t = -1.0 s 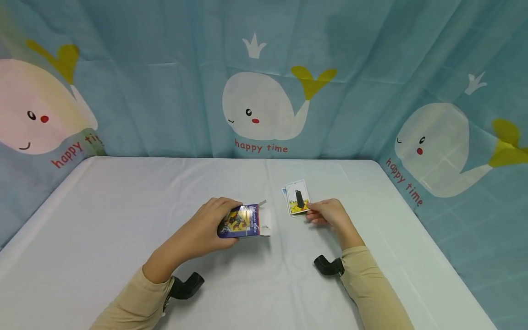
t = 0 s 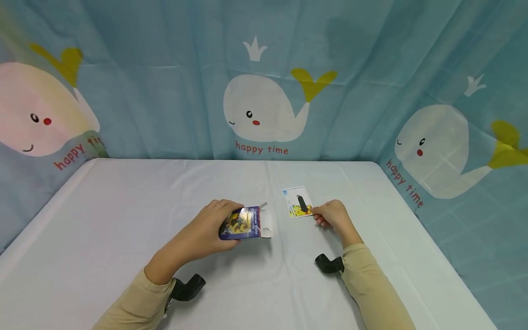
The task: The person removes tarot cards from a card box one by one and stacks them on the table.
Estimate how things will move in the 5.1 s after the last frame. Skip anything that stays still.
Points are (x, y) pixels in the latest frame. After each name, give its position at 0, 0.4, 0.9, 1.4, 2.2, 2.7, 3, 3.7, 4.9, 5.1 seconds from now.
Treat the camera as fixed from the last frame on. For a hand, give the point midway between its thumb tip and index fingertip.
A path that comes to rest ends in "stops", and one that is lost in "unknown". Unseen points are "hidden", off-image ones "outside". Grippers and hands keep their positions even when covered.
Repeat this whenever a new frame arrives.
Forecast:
right hand: (309, 213) (308, 213) (295, 210) (294, 210) (291, 198) (292, 189) (289, 198) (277, 214) (263, 224) (262, 226)

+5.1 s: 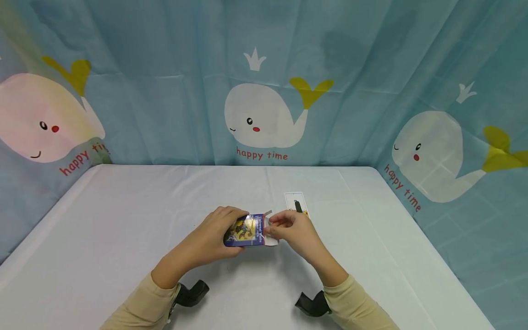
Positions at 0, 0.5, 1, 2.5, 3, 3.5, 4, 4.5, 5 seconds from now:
yellow tarot card with colorful figure: hidden hidden (267, 231) (272, 231) (275, 230) (280, 228) (282, 229) (284, 232) (291, 222)
right hand: (262, 229) (261, 231) (261, 230) (268, 222) (276, 219) (286, 218) (292, 218) (296, 223) (306, 214)

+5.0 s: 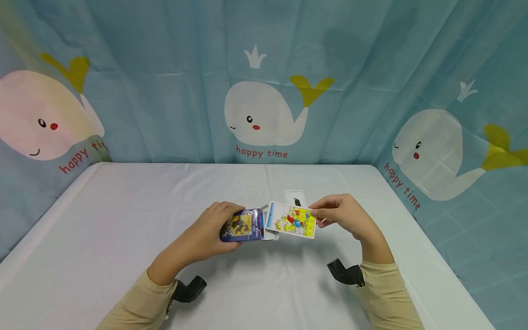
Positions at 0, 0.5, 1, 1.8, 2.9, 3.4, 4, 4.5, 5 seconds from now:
yellow tarot card with colorful figure: (291, 220) (296, 202) (297, 195) (297, 199) (297, 202) stops
right hand: (306, 212) (312, 203) (308, 204) (304, 210) (302, 215) stops

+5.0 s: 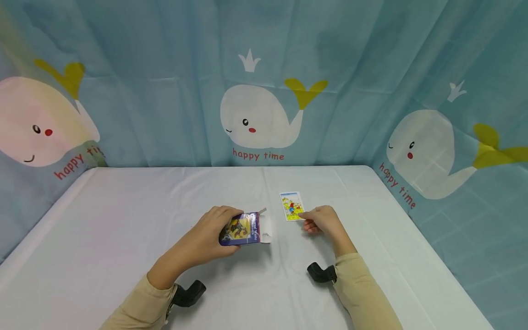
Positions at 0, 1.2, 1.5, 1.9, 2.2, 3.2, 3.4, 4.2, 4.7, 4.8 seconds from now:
right hand: (297, 220) (270, 225) (265, 226) (263, 229) (262, 229) (266, 229) (269, 227) (269, 224) (282, 220) (283, 219)

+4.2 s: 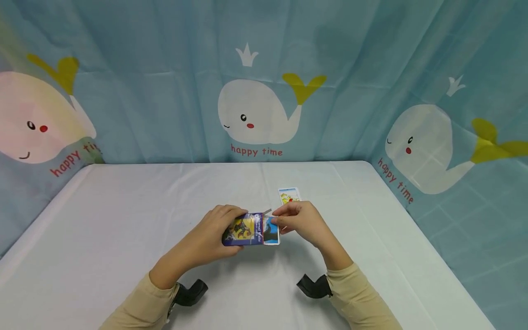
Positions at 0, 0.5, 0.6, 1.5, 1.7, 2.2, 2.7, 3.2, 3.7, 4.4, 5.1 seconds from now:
blue tarot card with black silhouette: (271, 230) (278, 227) (278, 226) (286, 224) (289, 218) (294, 199) (294, 195) (294, 192) (292, 199) stops
right hand: (267, 220) (280, 216) (282, 216) (299, 211) (303, 209) (311, 199) (307, 202) (303, 201) (299, 206) (298, 212) (299, 214)

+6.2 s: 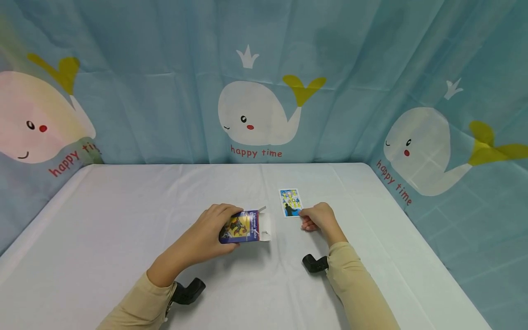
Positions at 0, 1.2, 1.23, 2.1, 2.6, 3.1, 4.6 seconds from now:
right hand: (297, 217) (287, 212) (286, 212) (262, 224) (258, 227) (258, 228) (272, 218)

